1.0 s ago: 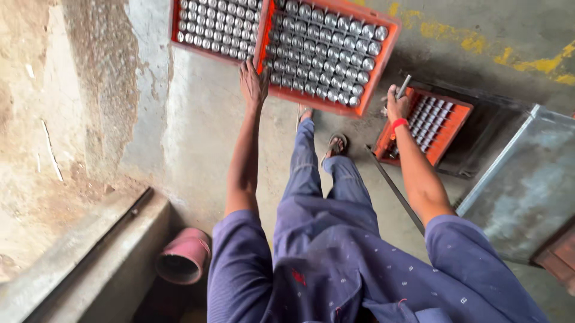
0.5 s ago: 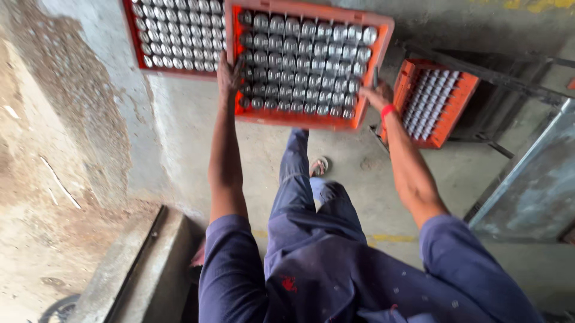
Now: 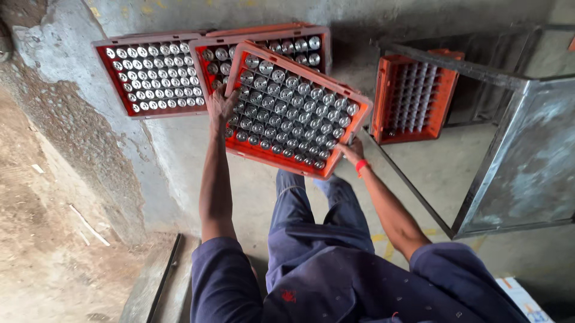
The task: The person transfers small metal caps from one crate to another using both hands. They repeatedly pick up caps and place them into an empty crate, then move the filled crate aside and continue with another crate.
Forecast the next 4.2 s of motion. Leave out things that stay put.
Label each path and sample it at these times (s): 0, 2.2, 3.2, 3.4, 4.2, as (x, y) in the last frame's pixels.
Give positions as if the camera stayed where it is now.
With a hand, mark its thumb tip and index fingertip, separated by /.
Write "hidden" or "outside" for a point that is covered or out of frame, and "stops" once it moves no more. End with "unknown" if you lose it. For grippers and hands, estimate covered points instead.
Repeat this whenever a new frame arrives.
orange crate full of metal caps: (292, 112) (518, 157) outside outside outside
metal pin gauge with rod handle: (351, 141) (501, 224) outside outside outside
right hand: (326, 134)/(334, 120) (505, 218)/(490, 219) outside outside outside

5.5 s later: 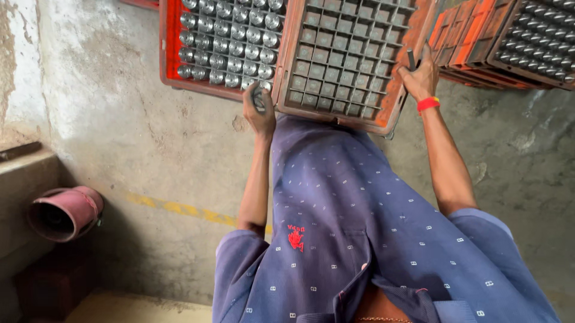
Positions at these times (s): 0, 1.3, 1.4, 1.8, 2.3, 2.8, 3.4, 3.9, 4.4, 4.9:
orange crate with grid dividers: (352, 56) (350, 70) stops
metal pin gauge with rod handle: (412, 61) (372, 122) (370, 117) (357, 98) (363, 97) (371, 107) (347, 114) (353, 105) (359, 111) (370, 110)
cylindrical metal cap: (264, 88) (254, 84) (261, 73) (330, 108) (337, 112) (294, 103) stops
cylindrical metal cap: (266, 72) (266, 72) (266, 72) (266, 72) (266, 72) (266, 72) (255, 77) (325, 107) (347, 120) (308, 103)
left hand: (264, 88)/(257, 81) (264, 97)/(267, 77) (272, 88)/(272, 69) (333, 118)/(329, 104) (340, 124)/(333, 105) (287, 107)/(292, 102) (264, 82)/(253, 66) (329, 114)/(325, 102) (351, 133)/(345, 115) (304, 112)/(305, 108)
right hand: (398, 62)/(420, 34) (380, 107)/(373, 105) (376, 102)/(371, 99) (354, 82)/(358, 76) (362, 84)/(362, 77) (377, 89)/(374, 87) (350, 98)/(343, 101) (351, 90)/(352, 83) (356, 95)/(355, 87) (372, 94)/(371, 90)

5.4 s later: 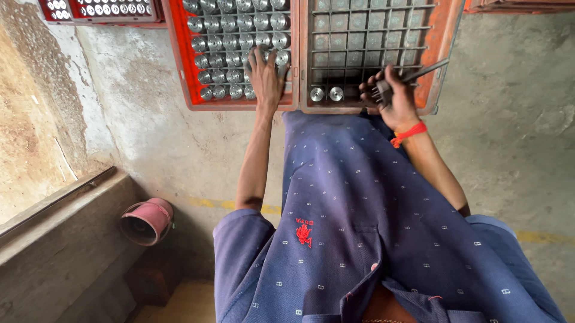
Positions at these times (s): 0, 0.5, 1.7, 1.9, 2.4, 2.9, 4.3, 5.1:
metal pin gauge with rod handle: (390, 90) (382, 90) (406, 79) (401, 83) (396, 89) (382, 86) (416, 76) (393, 81)
cylindrical metal cap: (282, 59) (314, 73) (353, 92) stops
cylindrical metal cap: (280, 40) (280, 40) (280, 40) (280, 40) (262, 50) (366, 101) (370, 92) (370, 92)
cylindrical metal cap: (279, 21) (279, 21) (279, 21) (279, 21) (279, 21) (279, 21) (280, 21) (362, 95)
left hand: (291, 60)/(275, 43) (331, 75)/(319, 74) (321, 99)/(333, 85) (287, 60)/(283, 46) (274, 59)/(260, 39) (372, 110)/(364, 91) (292, 24)/(273, 1) (370, 101)/(362, 88)
right hand: (395, 68)/(382, 78) (381, 70)/(375, 70) (404, 61)/(403, 57) (398, 66)/(399, 60) (392, 74)/(392, 68) (376, 69)/(377, 63) (430, 58)/(415, 62) (387, 65)/(386, 58)

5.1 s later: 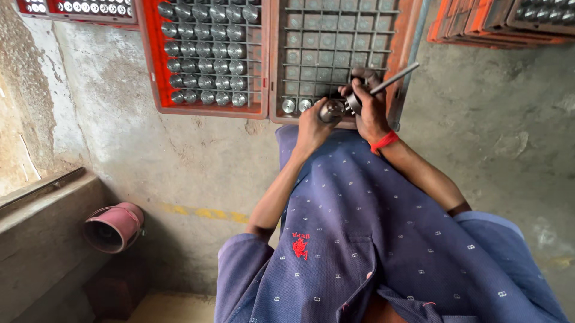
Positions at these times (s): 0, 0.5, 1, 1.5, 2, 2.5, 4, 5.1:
metal pin gauge with rod handle: (359, 100) (372, 103) (382, 111) (371, 111) (354, 110) (356, 106) (373, 122) (375, 88)
cylindrical metal cap: (332, 110) (354, 117) (354, 110) stops
cylindrical metal cap: (252, 14) (252, 14) (252, 14) (253, 13) (269, 71) (341, 118) hidden hidden
cylindrical metal cap: outside outside outside outside outside hidden (231, 10) (300, 98)
left hand: (339, 117)/(332, 104) (360, 129)/(351, 107) (324, 119)/(336, 108) (268, 12)/outside (287, 73)/(284, 66) (348, 128)/(343, 109) (245, 12)/outside (306, 107)/(298, 86)
right hand: (354, 84)/(354, 78) (368, 87)/(367, 80) (383, 93)/(383, 87) (370, 96)/(370, 91) (350, 94)/(350, 88) (345, 92)/(343, 86) (372, 105)/(373, 101) (372, 73)/(371, 68)

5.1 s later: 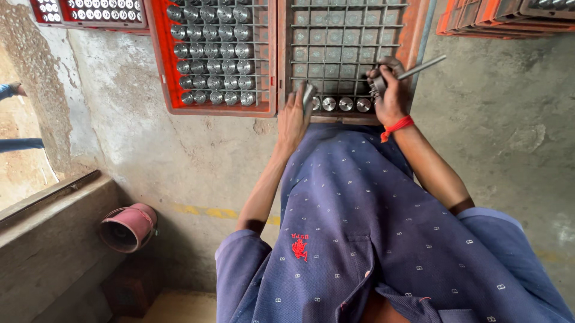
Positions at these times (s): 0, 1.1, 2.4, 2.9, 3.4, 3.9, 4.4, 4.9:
metal pin gauge with rod handle: (385, 83) (363, 107) (408, 110) (373, 114) (357, 122) (349, 104) (362, 104) (386, 99)
cylindrical metal cap: (308, 95) (299, 88) stops
cylindrical metal cap: (246, 83) (248, 81) (311, 89) stops
cylindrical metal cap: (247, 99) (247, 99) (247, 99) (247, 99) (244, 102) (312, 106) (350, 116) (332, 89)
left hand: (315, 104)/(306, 84) (259, 84)/(256, 69) (306, 101)/(306, 83) (245, 98)/(252, 86) (245, 110)/(253, 97) (326, 109)/(316, 99) (360, 124)/(348, 103) (315, 109)/(323, 94)
right hand: (381, 68)/(380, 62) (360, 91)/(359, 86) (404, 95)/(404, 89) (370, 97)/(370, 91) (354, 105)/(354, 97) (345, 86)/(345, 79) (358, 86)/(357, 79) (385, 84)/(386, 78)

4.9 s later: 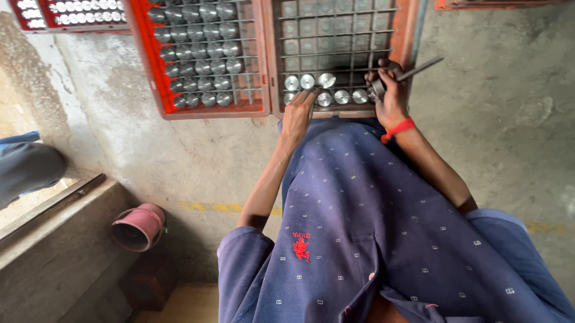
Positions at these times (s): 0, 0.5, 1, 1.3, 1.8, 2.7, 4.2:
metal pin gauge with rod handle: (383, 85) (361, 88) (350, 91) (355, 90) (371, 92) (378, 96) (409, 80)
cylindrical metal cap: (234, 66) (234, 64) (281, 82) (339, 104) (360, 104) (343, 79) (343, 79)
cylindrical metal cap: (231, 48) (231, 48) (231, 48) (231, 48) (231, 48) (233, 48) (359, 93)
left hand: (310, 101)/(318, 85) (249, 62)/(230, 47) (300, 83)/(294, 83) (348, 110)/(339, 92) (369, 115)/(360, 91) (245, 53)/(229, 40) (357, 104)/(358, 80)
right hand: (382, 70)/(382, 64) (357, 74)/(357, 69) (344, 75)/(343, 68) (350, 72)/(349, 65) (366, 75)/(365, 70) (377, 79)/(376, 75) (407, 61)/(409, 53)

